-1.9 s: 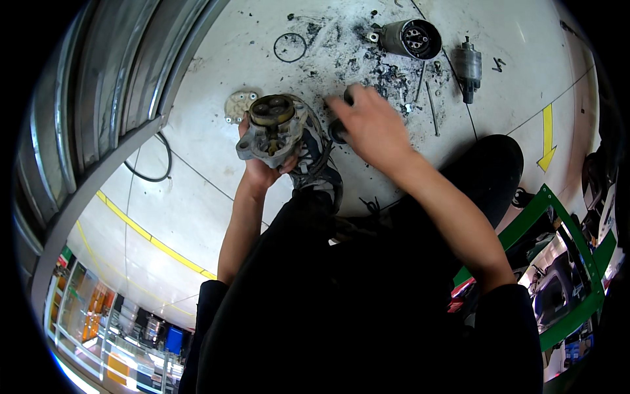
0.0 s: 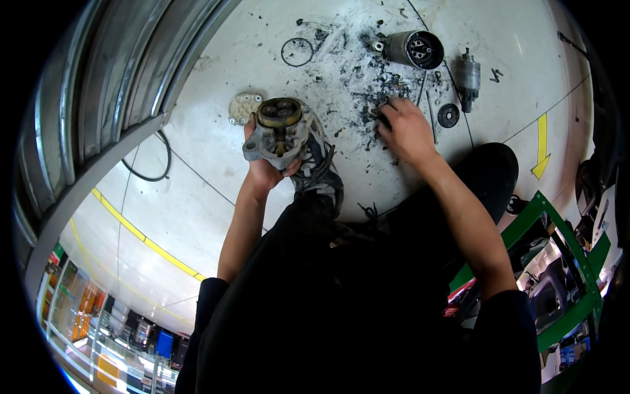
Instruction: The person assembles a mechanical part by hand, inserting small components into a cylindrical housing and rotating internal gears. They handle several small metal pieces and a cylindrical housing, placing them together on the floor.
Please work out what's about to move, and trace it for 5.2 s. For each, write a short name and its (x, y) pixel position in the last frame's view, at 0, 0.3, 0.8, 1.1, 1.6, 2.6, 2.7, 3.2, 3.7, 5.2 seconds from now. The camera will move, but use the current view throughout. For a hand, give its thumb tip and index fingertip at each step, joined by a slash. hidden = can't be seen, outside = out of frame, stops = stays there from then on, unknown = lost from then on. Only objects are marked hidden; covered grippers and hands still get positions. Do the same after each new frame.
starter drive housing with planetary gears: (278, 133) (277, 133) (275, 134) (274, 135) (271, 134) (270, 134) (270, 134) (271, 134) (330, 139) (312, 127)
left hand: (244, 116)/(302, 127) (244, 116)/(302, 128) (243, 117)/(300, 129) (242, 118)/(297, 128) (240, 120)/(295, 131) (239, 121)/(294, 133) (240, 121)/(294, 133) (240, 121)/(294, 132) (292, 111)/(310, 131) (273, 105)/(308, 116)
right hand: (383, 124)/(383, 110) (385, 120)/(386, 106) (400, 125)/(400, 113) (478, 119)/(480, 113) (489, 99)/(494, 96) (482, 97)/(491, 90) (466, 107)/(475, 95) (413, 128)/(418, 118) (410, 131)/(415, 118) (478, 79)/(493, 71)

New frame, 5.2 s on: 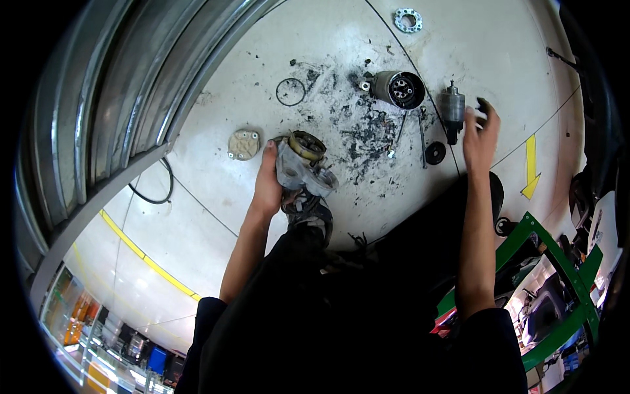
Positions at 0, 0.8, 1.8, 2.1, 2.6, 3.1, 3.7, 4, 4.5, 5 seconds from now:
starter drive housing with planetary gears: (304, 164) (304, 163) (289, 168) (290, 168) (275, 178) (263, 171) (243, 170) (241, 171) (228, 184) (230, 179)
cylindrical metal motor housing: (398, 89) (430, 125) (400, 100) stops
left hand: (269, 142)/(301, 153) (268, 140)/(301, 153) (250, 143)/(294, 144) (253, 148)/(294, 146) (240, 159)/(275, 147) (248, 161)/(261, 142) (262, 174)/(255, 157) (276, 173)/(273, 161) (299, 178)/(292, 175) (291, 167)/(290, 166)
right hand: (462, 110)/(478, 100) (464, 117)/(439, 101) (389, 110)/(412, 79) (389, 112)/(410, 79) (450, 94)/(450, 89) (516, 200)/(507, 203) (466, 217)/(468, 214) (488, 192)/(494, 192) (548, 135)/(563, 141) (551, 144)/(555, 146)

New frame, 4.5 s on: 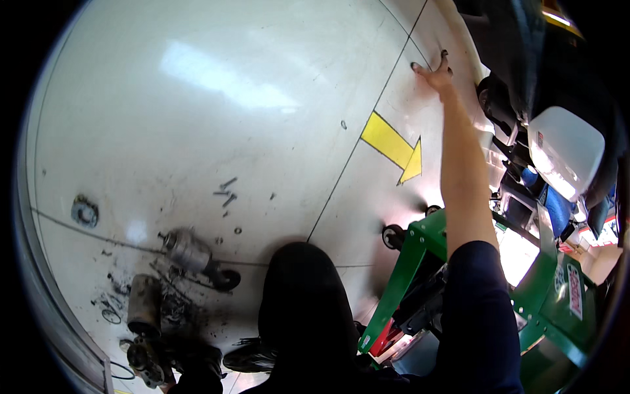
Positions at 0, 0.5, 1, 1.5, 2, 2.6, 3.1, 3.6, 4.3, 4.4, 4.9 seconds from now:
starter drive housing with planetary gears: (147, 361) (144, 362) (163, 334) (157, 344) (162, 338) (164, 342) (162, 342) (161, 335) (166, 350) (169, 347) (174, 363)
small dark rubber block: hidden hidden outside outside outside (160, 374) (159, 370) (157, 369) (150, 377) (149, 372) (150, 366)
left hand: (176, 320)/(175, 311) (164, 323)/(167, 311) (142, 338)/(146, 317) (138, 343)/(142, 335) (139, 340)/(148, 321) (138, 343)/(147, 323) (138, 344)/(148, 325) (139, 343)/(152, 318) (150, 352)/(163, 342) (151, 350)/(168, 338) (154, 350)/(172, 335)
right hand: (413, 65)/(440, 56) (423, 70)/(431, 67) outside/(152, 389) unknown

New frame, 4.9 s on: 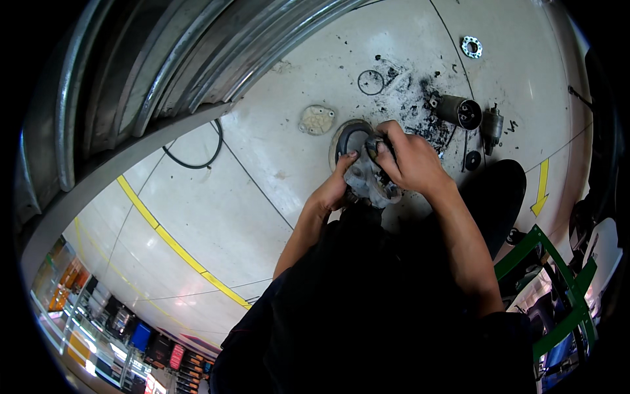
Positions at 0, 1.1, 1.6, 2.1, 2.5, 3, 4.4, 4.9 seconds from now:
starter drive housing with planetary gears: (373, 173) (391, 172) (385, 177) (384, 167) (387, 170) (366, 165) (375, 191) (345, 161)
small dark rubber block: (375, 143) (398, 135) (437, 106) (409, 120) (406, 125) (406, 149) hidden hidden
left hand: (351, 148)/(373, 160) (390, 194)/(391, 167) (387, 191)/(373, 152) (319, 153)/(360, 132) (340, 140)/(376, 140) (356, 178)/(352, 144) (359, 215)/(374, 172) (299, 166)/(361, 160)
right hand: (381, 148)/(382, 131) (404, 141)/(406, 123) (438, 112)/(419, 107) (418, 125)/(406, 118) (417, 125)/(402, 118) (397, 154)/(405, 129) (371, 200)/(388, 160) (452, 115)/(455, 105)

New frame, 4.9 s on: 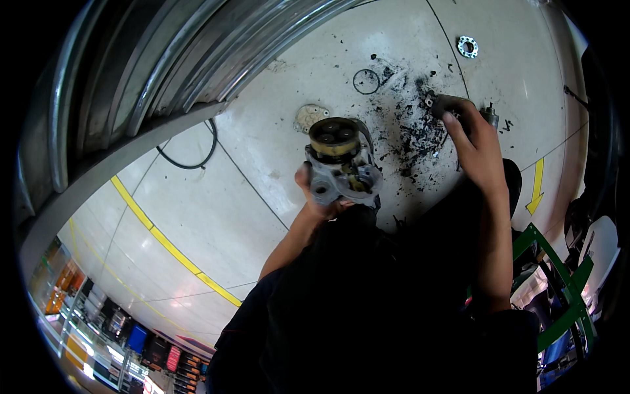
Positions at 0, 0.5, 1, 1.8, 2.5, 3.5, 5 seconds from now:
starter drive housing with planetary gears: (340, 161) (358, 156) (372, 160) (352, 170) (350, 146) (359, 144) (361, 144)
small dark rubber block: hidden hidden hidden hidden (415, 168) (394, 132) (378, 144)
left hand: (294, 165)/(356, 159) (321, 145)/(373, 168) (332, 148)/(374, 161) (346, 162)/(352, 137) (340, 135)/(336, 114) (353, 137)/(353, 117) (358, 137)/(356, 116)
right hand: (447, 114)/(450, 104) (427, 150)/(427, 120) (375, 148)/(379, 113) (385, 145)/(396, 119) (413, 178)/(419, 152) (399, 137)/(394, 126) (387, 154)/(384, 134)

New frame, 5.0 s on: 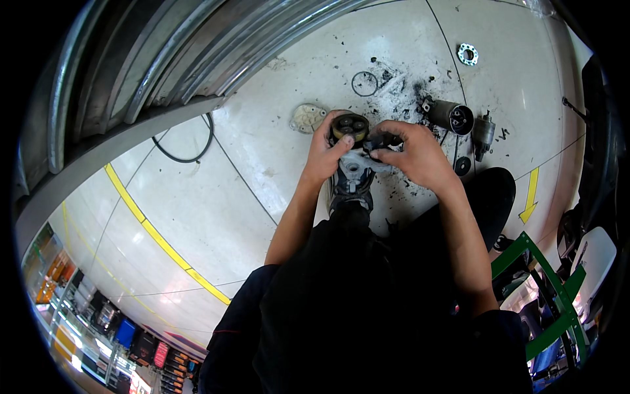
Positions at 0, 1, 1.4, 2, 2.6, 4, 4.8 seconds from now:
starter drive housing with planetary gears: (356, 145) (356, 145) (356, 144) (360, 187) (355, 208) (361, 211) (373, 201)
small dark rubber block: (373, 145) (395, 128) (387, 124) (396, 133) (425, 138) (425, 189) (426, 187)
left hand: (354, 137)/(353, 117) (351, 136)/(352, 118) (351, 136)/(352, 118) (356, 205)/(359, 148) (341, 254)/(359, 139) (326, 205)/(377, 150) (364, 206)/(376, 144)
right hand: (382, 156)/(379, 136) (401, 122)/(388, 115) (391, 129)/(385, 116) (400, 135)/(394, 123) (429, 150)/(424, 112) (430, 213)/(429, 174) (444, 196)/(423, 168)

